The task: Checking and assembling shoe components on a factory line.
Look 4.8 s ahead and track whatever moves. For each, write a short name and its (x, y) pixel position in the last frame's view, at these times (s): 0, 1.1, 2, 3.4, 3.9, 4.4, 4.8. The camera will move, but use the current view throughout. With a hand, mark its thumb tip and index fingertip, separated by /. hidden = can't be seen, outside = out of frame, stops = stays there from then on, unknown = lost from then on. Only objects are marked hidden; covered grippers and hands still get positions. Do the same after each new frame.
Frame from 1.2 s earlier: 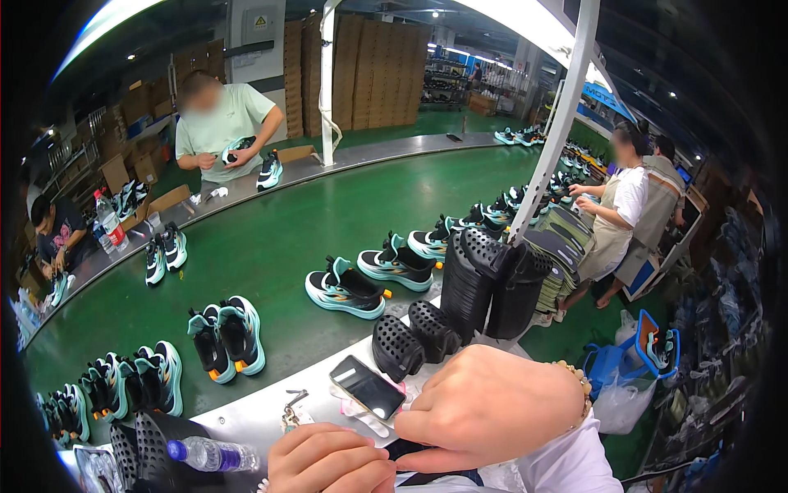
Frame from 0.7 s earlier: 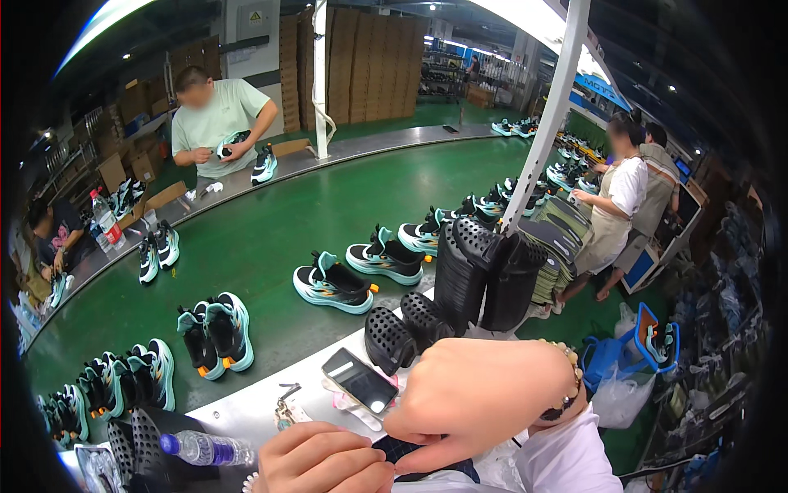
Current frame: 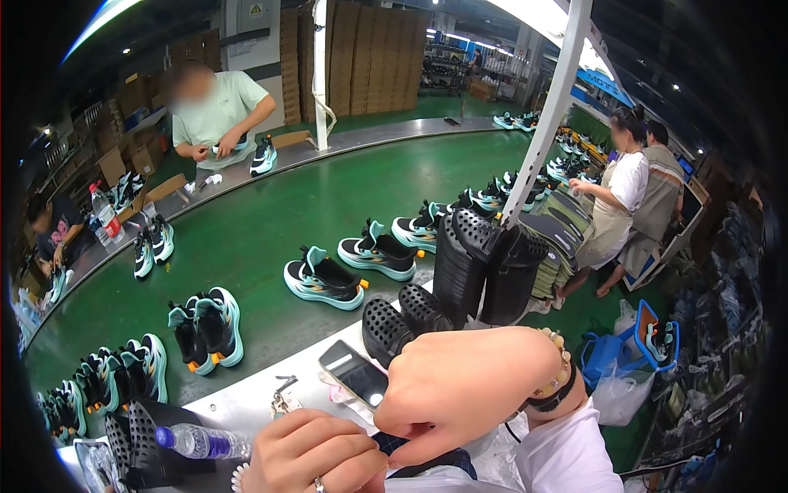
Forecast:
left hand: (370, 455)/(381, 459) (390, 447)/(404, 440) (401, 437)/(414, 431) unknown
right hand: (405, 454)/(431, 418) (416, 441)/(440, 404) (423, 430)/(446, 393) unknown

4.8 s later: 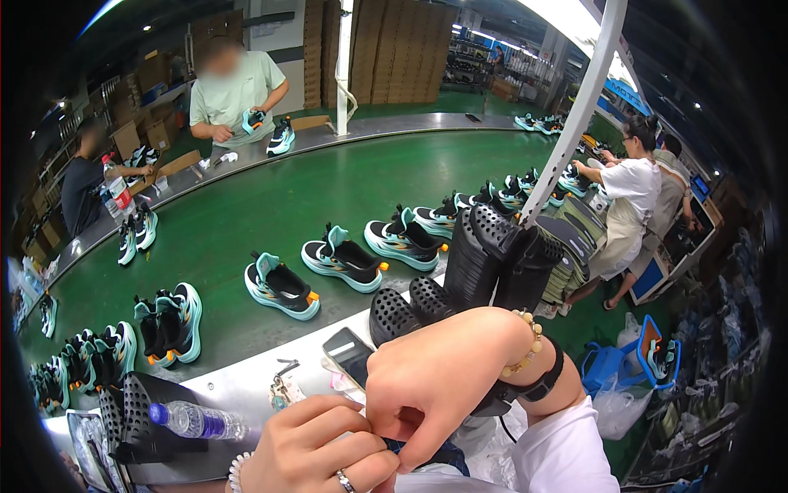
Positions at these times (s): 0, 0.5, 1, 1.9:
left hand: (375, 464)/(395, 464) (384, 456)/(404, 454) (406, 457)/(422, 453) (415, 442)/(437, 439)
right hand: (404, 462)/(428, 421) (418, 458)/(438, 415) (430, 458)/(447, 415) (440, 442)/(457, 400)

